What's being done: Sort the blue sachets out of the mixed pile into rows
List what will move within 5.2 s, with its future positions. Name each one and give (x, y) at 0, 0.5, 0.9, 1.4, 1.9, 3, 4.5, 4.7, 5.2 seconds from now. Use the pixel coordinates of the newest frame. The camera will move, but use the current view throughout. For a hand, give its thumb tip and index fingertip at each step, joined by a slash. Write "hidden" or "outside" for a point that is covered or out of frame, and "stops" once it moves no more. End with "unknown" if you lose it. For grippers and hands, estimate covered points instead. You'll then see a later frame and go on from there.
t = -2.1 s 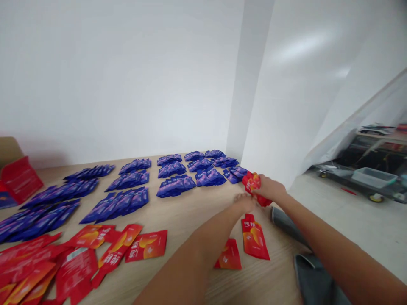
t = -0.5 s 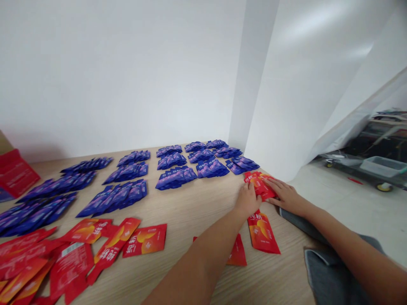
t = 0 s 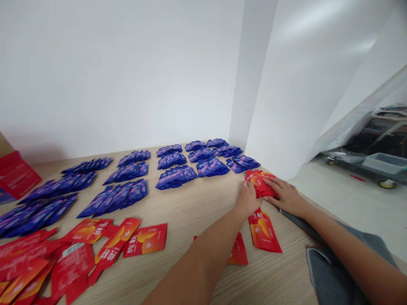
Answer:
left hand: (261, 198)/(257, 184) (262, 199)/(258, 186) (262, 200)/(261, 193) (259, 198)/(261, 191) (258, 198)/(263, 191) (256, 198)/(260, 189) (254, 195)/(256, 185) (255, 195)/(255, 182) (251, 194)/(252, 181)
right hand: (266, 195)/(263, 181) (268, 195)/(265, 179) (276, 191)/(270, 180) (279, 192)/(272, 183) (278, 189)/(273, 183) (267, 196)/(260, 187) (264, 195)/(262, 184) (263, 195)/(260, 185) (268, 192)/(267, 184)

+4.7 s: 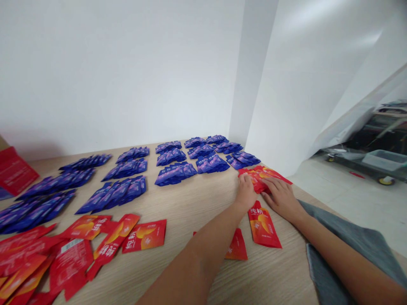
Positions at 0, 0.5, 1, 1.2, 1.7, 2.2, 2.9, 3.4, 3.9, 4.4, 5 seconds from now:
right hand: (263, 192)/(261, 181) (268, 188)/(267, 180) (271, 188)/(269, 183) (263, 182)/(265, 180) unknown

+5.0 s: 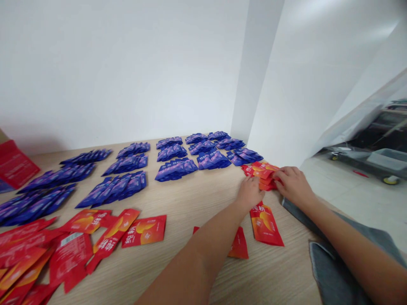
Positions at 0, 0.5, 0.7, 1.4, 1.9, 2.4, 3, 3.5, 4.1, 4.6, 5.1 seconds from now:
right hand: (277, 180)/(275, 178) (272, 181)/(271, 180) (272, 182)/(271, 183) (272, 174)/(270, 172) (268, 174)/(270, 177) (273, 182)/(275, 182) (274, 183)/(273, 180) (271, 184)/(268, 180) (285, 181)/(283, 180) (282, 186)/(279, 182) (280, 182)/(278, 181)

